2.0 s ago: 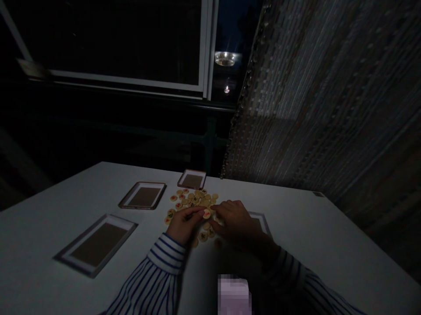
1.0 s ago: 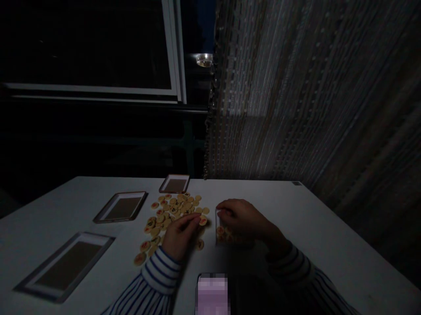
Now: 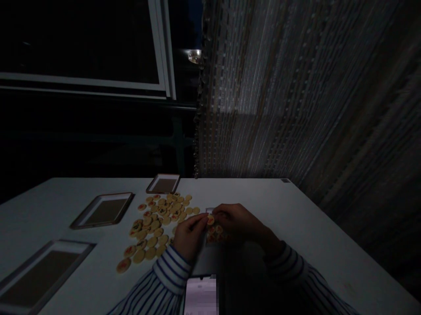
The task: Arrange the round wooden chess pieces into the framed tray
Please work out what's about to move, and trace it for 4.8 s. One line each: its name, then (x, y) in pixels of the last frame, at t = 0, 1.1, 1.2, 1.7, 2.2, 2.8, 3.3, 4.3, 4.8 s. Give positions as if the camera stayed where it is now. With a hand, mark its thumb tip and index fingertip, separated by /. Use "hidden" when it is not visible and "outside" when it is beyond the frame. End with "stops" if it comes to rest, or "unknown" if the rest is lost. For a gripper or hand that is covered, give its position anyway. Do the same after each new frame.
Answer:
round wooden chess piece with red character: (210, 220) (211, 223) (211, 223) (211, 221) (210, 222) (211, 222) (210, 220) (220, 213) (225, 220)
left hand: (208, 218)/(209, 215) (212, 222)/(210, 220) (212, 222)/(210, 220) (211, 222)/(209, 219) (210, 222)/(208, 220) (210, 222)/(209, 219) (207, 219)/(207, 217) (206, 224)/(206, 220) (207, 228)/(209, 224)
right hand: (218, 217)/(212, 215) (215, 221)/(209, 222) (215, 220)/(209, 221) (214, 222)/(211, 220) (214, 223)/(209, 221) (213, 222)/(210, 219) (211, 226)/(208, 218) (222, 219)/(218, 212) (228, 221)/(228, 220)

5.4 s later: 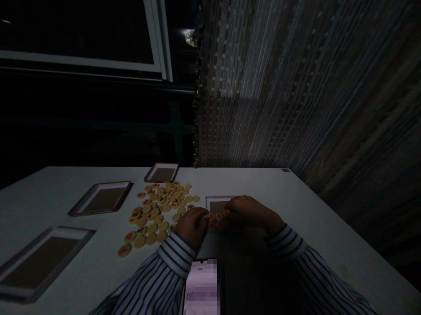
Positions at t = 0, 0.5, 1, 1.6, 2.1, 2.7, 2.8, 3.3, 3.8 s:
left hand: (206, 217)/(209, 214) (206, 218)/(210, 214) (206, 218)/(209, 214) (206, 218)/(209, 214) (206, 217)/(209, 214) (206, 218)/(209, 215) (206, 218)/(209, 215) (207, 216)/(210, 212) (197, 212)/(201, 208)
right hand: (230, 215)/(230, 215) (231, 216)/(232, 217) (232, 218)/(232, 219) (233, 218)/(232, 220) (224, 218)/(225, 218) (222, 219)/(224, 219) (223, 218)/(223, 217) (224, 203)/(220, 200) (224, 203)/(219, 200)

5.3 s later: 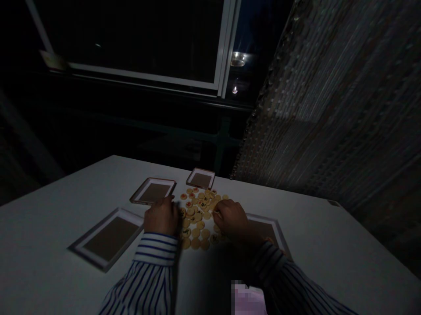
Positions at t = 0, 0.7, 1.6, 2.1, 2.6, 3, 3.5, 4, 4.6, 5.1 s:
left hand: (173, 204)/(173, 197) (173, 204)/(173, 199) (175, 205)/(175, 200) (176, 205)/(175, 201) (178, 205)/(177, 201) (179, 205)/(177, 201) (179, 205)/(177, 201) (179, 206)/(178, 201) (191, 210)/(191, 205) (193, 211)/(194, 205)
right hand: (216, 213)/(217, 212) (217, 213)/(216, 213) (217, 214)/(215, 215) (218, 212)/(216, 213) (215, 213)/(216, 213) (216, 213)/(215, 211) (212, 225)/(211, 223) (215, 219)/(214, 218) (215, 216)/(215, 214) (214, 216)/(214, 214)

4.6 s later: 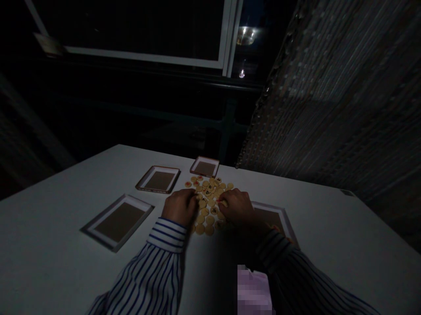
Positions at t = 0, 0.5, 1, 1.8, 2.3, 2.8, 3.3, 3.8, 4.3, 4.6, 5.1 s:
round wooden chess piece with red character: (220, 202) (219, 202) (213, 198) (210, 197) (213, 200) (227, 207) (237, 208) (256, 201) (264, 214) (268, 218) (268, 218)
left hand: (195, 197)/(196, 192) (197, 198)/(199, 193) (203, 196)/(203, 190) (208, 197)/(207, 194) (212, 198)/(211, 195) (225, 206)/(225, 203) (236, 208)/(234, 204) (255, 200)/(253, 197) (262, 212)/(260, 209) (267, 217)/(264, 214) (270, 221)/(263, 214)
right hand: (220, 203)/(220, 201) (219, 203)/(219, 202) (215, 200)/(213, 195) (212, 204)/(210, 195) (225, 201)/(221, 192) (247, 209)/(241, 201) (254, 210)/(248, 204) (272, 201)/(262, 197) (270, 210)/(260, 208) (274, 216)/(265, 214) (276, 220)/(268, 216)

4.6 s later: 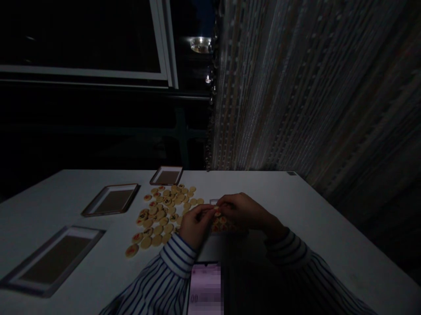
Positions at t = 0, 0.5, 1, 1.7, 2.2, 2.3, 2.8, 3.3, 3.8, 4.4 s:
round wooden chess piece with red character: (217, 212) (217, 212) (217, 213) (216, 212) (225, 211) (227, 210) (237, 212) (238, 216) stops
right hand: (221, 209)/(216, 208) (222, 212)/(217, 210) (222, 212)/(217, 210) (218, 217)/(215, 210) (227, 214)/(228, 209) (230, 214)/(230, 209) (240, 214)/(238, 210) (241, 217)/(239, 214) (243, 218)/(239, 215) (245, 219)/(239, 216)

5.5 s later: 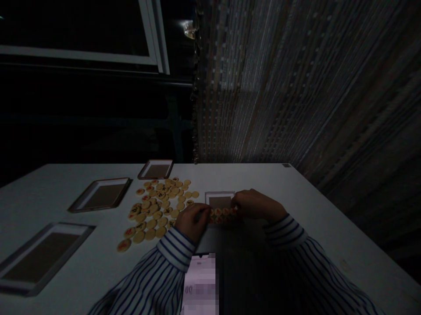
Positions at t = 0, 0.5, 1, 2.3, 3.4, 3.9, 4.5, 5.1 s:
left hand: (207, 210)/(210, 209) (207, 210)/(210, 209) (207, 210)/(210, 209) (207, 210)/(210, 209) (187, 200)/(191, 197) (118, 195)/(122, 193) (121, 216)/(126, 200) (107, 217)/(113, 202)
right hand: (240, 212)/(234, 208) (240, 212)/(234, 209) (240, 212)/(234, 208) (234, 212)/(232, 211) (221, 194)/(217, 192) (208, 198)/(203, 196) (145, 205)/(146, 206) (135, 211)/(134, 212)

